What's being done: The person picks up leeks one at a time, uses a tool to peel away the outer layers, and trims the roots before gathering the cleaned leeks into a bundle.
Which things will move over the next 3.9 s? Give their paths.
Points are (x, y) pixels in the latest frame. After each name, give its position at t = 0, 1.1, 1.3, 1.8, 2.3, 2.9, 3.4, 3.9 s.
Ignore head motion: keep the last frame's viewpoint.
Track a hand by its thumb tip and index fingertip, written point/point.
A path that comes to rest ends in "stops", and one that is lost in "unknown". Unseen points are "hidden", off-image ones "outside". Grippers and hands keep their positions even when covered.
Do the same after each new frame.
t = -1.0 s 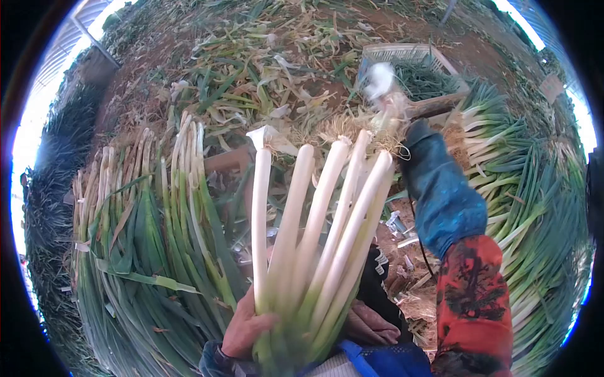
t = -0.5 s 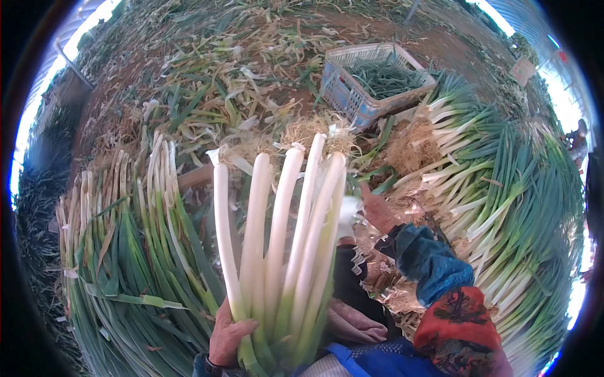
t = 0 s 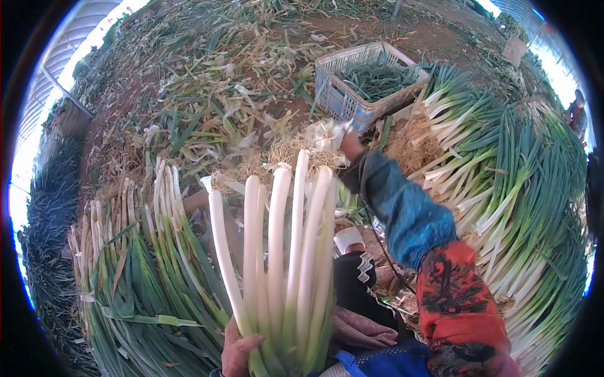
bunch of peeled leeks: (278, 269) (280, 273) (284, 280) (285, 284) (282, 287) (283, 292) (288, 294) (290, 291)
right hand: (326, 136)/(322, 127) (327, 144)/(323, 137) (320, 192)/(317, 179) (311, 184)/(310, 172) (331, 228)/(330, 209) (326, 206)/(317, 203) (377, 28)/(387, 26) (333, 184)/(335, 146)

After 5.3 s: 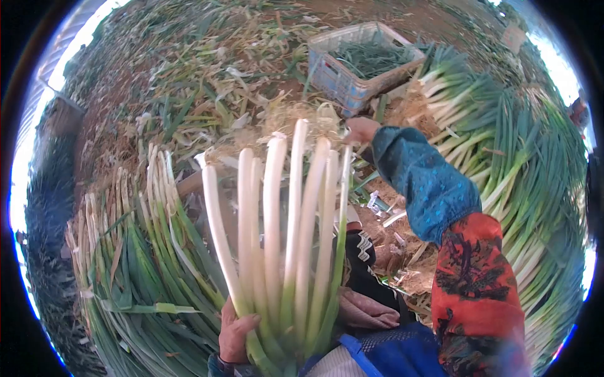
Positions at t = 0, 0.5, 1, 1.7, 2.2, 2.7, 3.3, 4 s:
bunch of peeled leeks: (278, 254) (278, 248) (285, 259) (282, 267) (282, 271) (284, 264) (283, 261) (282, 234)
left hand: (255, 319)/(250, 289) (263, 317)/(257, 281) (268, 325)/(258, 283) (266, 329)/(259, 288) (269, 329)/(260, 291) (265, 326)/(256, 283) (267, 328)/(261, 285) (263, 307)/(256, 271)
right hand: (345, 137)/(350, 126) (270, 98)/(264, 67) (248, 71)/(257, 65) (292, 104)/(303, 98) (281, 113)/(286, 109) (328, 107)/(340, 101) (372, 74)/(377, 68) (348, 111)/(346, 102)

